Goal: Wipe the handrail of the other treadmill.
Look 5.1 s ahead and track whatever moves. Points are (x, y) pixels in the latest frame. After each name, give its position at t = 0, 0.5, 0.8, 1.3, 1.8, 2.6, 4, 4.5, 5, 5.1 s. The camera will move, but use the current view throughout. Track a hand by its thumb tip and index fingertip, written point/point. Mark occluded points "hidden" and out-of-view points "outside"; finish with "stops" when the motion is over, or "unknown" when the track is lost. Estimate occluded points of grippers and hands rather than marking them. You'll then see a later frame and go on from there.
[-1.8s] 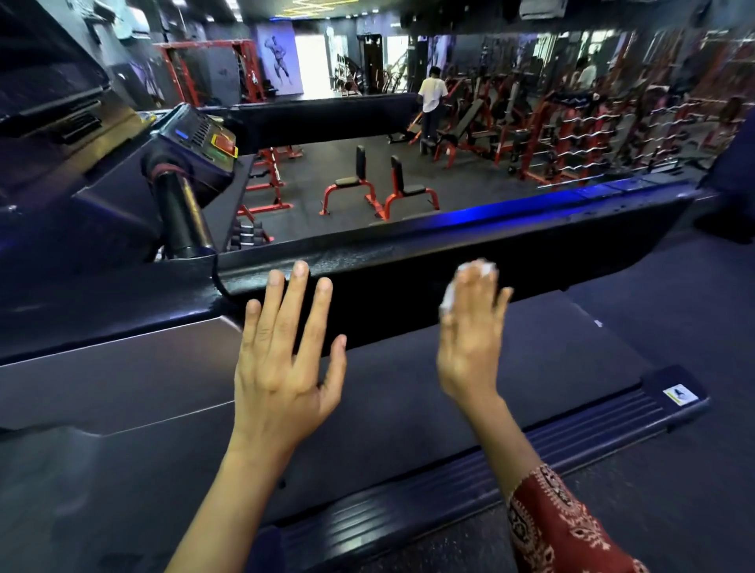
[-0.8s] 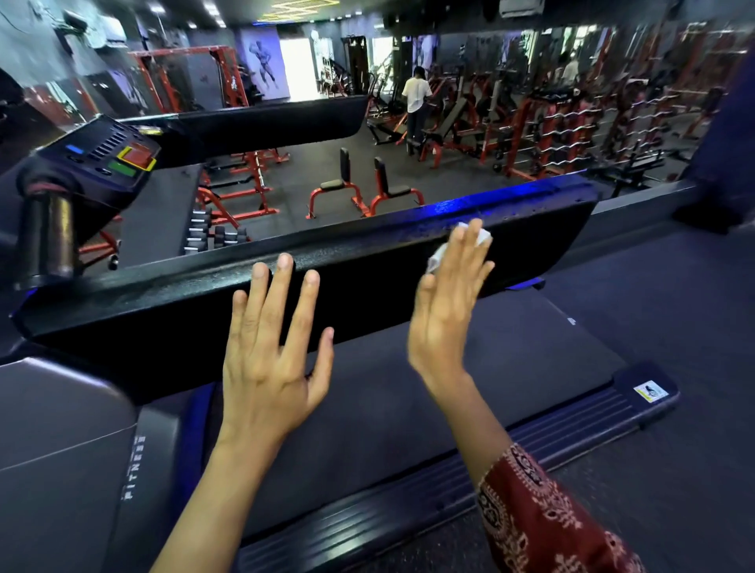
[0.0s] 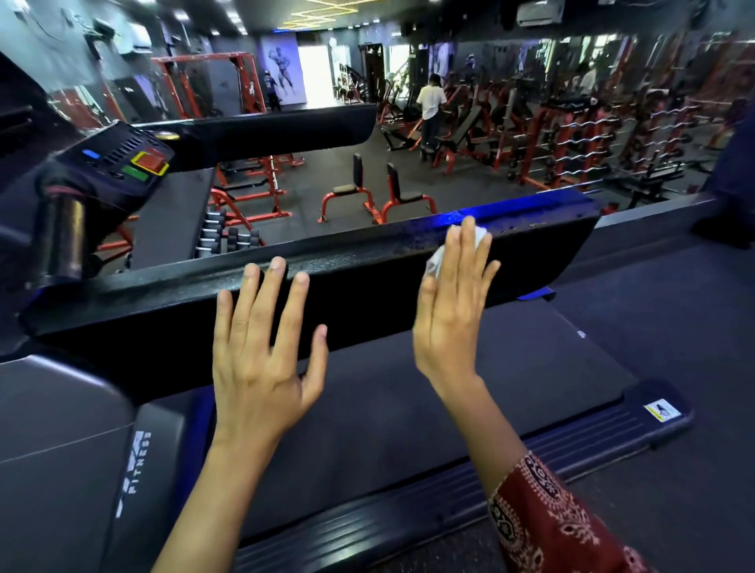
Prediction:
white cleaning wipe: (455, 250) (411, 239) (386, 233) (514, 211) (548, 204) (562, 207) (503, 256) (434, 303) (392, 326) (437, 288)
left hand: (309, 315)/(288, 269) (241, 310)/(222, 272) (248, 306)/(233, 267) (358, 275)/(340, 240) (454, 256)/(435, 221) (488, 256)/(472, 212) (435, 296)/(430, 248) (367, 314)/(358, 267) (298, 336)/(282, 288) (287, 339)/(270, 292)
right hand: (424, 266)/(437, 223) (313, 240)/(326, 225) (367, 230)/(376, 221) (516, 209)/(513, 199) (542, 201)/(530, 191) (585, 191)/(559, 190) (478, 288)/(503, 245) (427, 322)/(435, 284) (396, 332)/(407, 295) (420, 303)/(451, 264)

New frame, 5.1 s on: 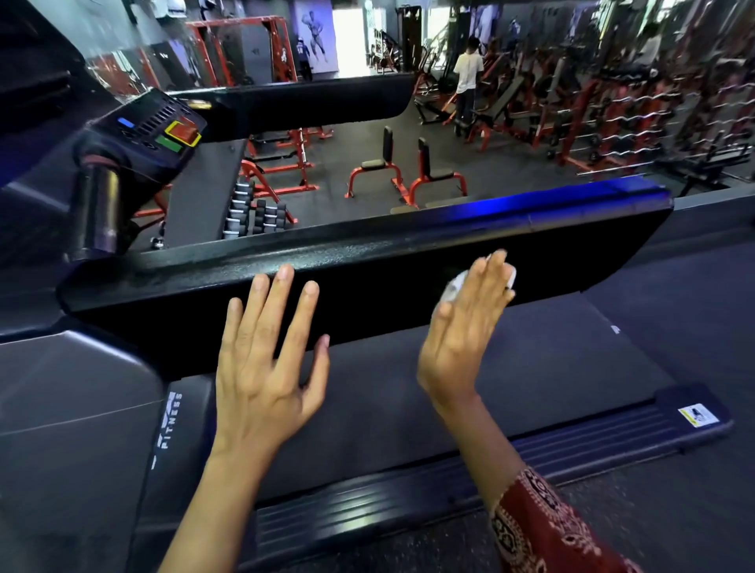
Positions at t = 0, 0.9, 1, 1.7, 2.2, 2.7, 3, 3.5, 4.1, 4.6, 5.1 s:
white cleaning wipe: (477, 281) (344, 334) (308, 315) (537, 284) (618, 236) (622, 178) (584, 186) (506, 223) (361, 223) (239, 249) (144, 278)
left hand: (314, 326)/(299, 278) (252, 343)/(230, 296) (262, 340)/(240, 292) (385, 313)/(378, 267) (477, 277)/(476, 227) (531, 230)/(503, 198) (533, 229)/(496, 198) (439, 241)/(404, 214) (279, 272)/(256, 238) (157, 300)/(146, 262) (86, 325)/(71, 280)
right hand: (455, 295)/(494, 256) (330, 344)/(319, 311) (312, 331)/(283, 299) (529, 289)/(570, 256) (615, 250)/(662, 207) (630, 170)/(603, 189) (604, 176)/(575, 196) (531, 207)/(512, 192) (360, 220)/(363, 219) (245, 248)/(262, 229) (146, 284)/(163, 247)

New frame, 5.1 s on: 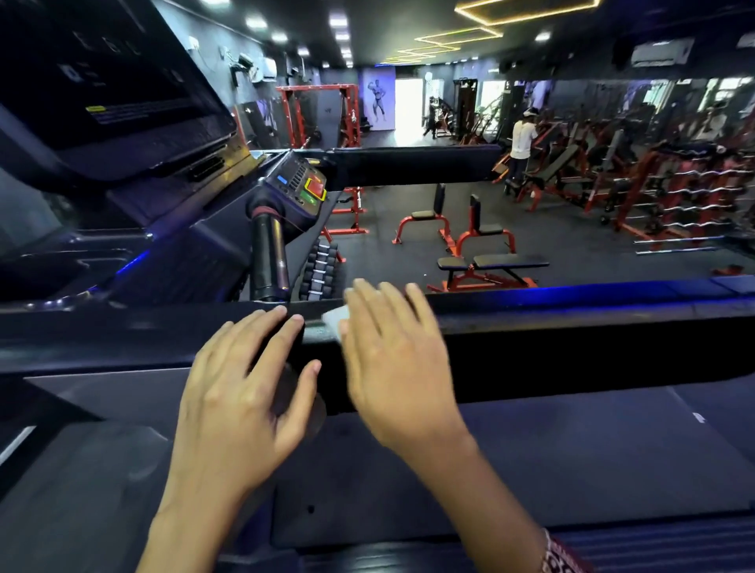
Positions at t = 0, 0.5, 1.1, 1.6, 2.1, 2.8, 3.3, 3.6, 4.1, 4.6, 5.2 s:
white cleaning wipe: (341, 321) (184, 330) (77, 360) (59, 387) (181, 404) (213, 407) (205, 356) (76, 335) (171, 341) (470, 335) outside
left hand: (303, 358)/(288, 317) (135, 368)/(134, 322) outside outside (34, 402)/(11, 358) (130, 385)/(121, 340) (105, 368)/(104, 326) (34, 370)/(46, 330) (113, 369)/(132, 327) (439, 366)/(440, 324) outside
right hand: (349, 329)/(353, 296) (187, 336)/(210, 301) (70, 352)/(112, 312) (82, 376)/(96, 324) (188, 402)/(208, 367) (234, 408)/(245, 369) (199, 341)/(237, 302) (67, 333)/(118, 304) (161, 324)/(208, 300) (503, 360)/(504, 327) outside

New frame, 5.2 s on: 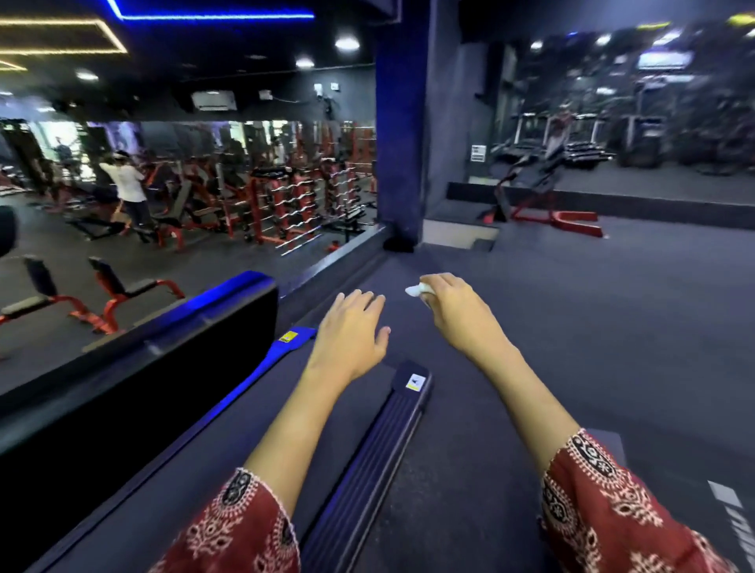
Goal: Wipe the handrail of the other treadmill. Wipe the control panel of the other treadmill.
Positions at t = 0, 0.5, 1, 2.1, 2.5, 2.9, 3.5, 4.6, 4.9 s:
white cleaning wipe: (419, 289) (403, 248) (335, 240) (107, 244) outside outside outside hidden hidden
left hand: (386, 321)/(381, 288) (390, 258)/(381, 240) (328, 253)/(315, 244) (121, 267)/(91, 264) outside outside outside unknown
right hand: (425, 290)/(423, 281) (407, 247)/(405, 243) (337, 237)/(331, 238) (111, 239)/(94, 245) outside outside outside unknown

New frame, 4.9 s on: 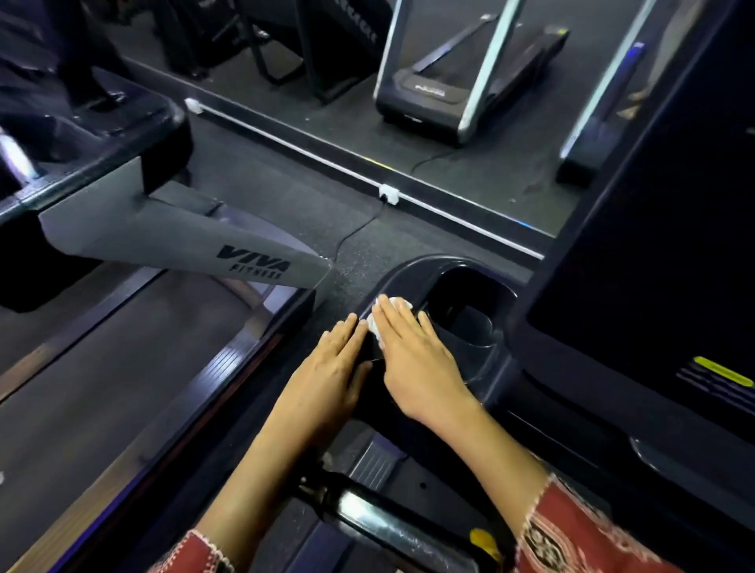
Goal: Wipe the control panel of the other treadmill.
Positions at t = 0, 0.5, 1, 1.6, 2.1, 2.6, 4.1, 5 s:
white cleaning wipe: (387, 318) (419, 324) (449, 365) (375, 314) (335, 354) (310, 371) outside outside
left hand: (370, 362)/(362, 324) (394, 359)/(387, 325) (395, 359)/(390, 322) (354, 378)/(341, 328) (306, 433)/(289, 360) (292, 457)/(264, 413) outside outside
right hand: (388, 341)/(377, 290) (422, 352)/(429, 291) (442, 398)/(447, 352) (375, 368)/(354, 307) (330, 370)/(324, 330) (322, 407)/(291, 372) outside outside

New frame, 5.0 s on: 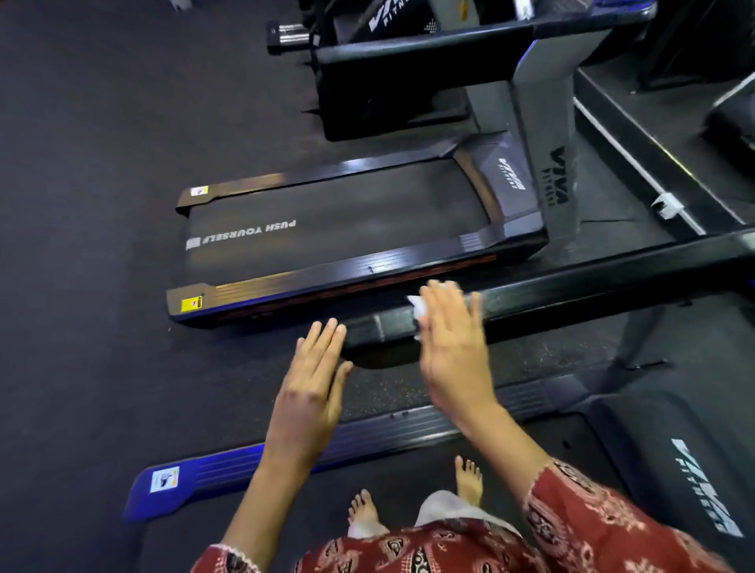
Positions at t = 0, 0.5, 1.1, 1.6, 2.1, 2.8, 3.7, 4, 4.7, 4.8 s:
white cleaning wipe: (421, 312) (379, 329) (517, 303) (629, 272) (703, 263) (696, 271) (603, 300) (619, 293) (574, 293) (596, 304)
left hand: (344, 360)/(335, 325) (352, 366)/(349, 326) (510, 340)/(495, 307) (625, 313)/(607, 278) (631, 298)/(654, 269) (615, 311)/(632, 291) (564, 321)/(580, 308) (541, 329)/(550, 313) (502, 339)/(504, 324) (501, 340)/(502, 325)
right hand: (428, 319)/(432, 290) (386, 332)/(388, 301) (546, 318)/(538, 281) (642, 282)/(641, 248) (684, 285)/(720, 257) (676, 285)/(722, 260) (606, 312)/(634, 294) (607, 308)/(640, 278) (576, 307)/(606, 287) (578, 315)/(613, 296)

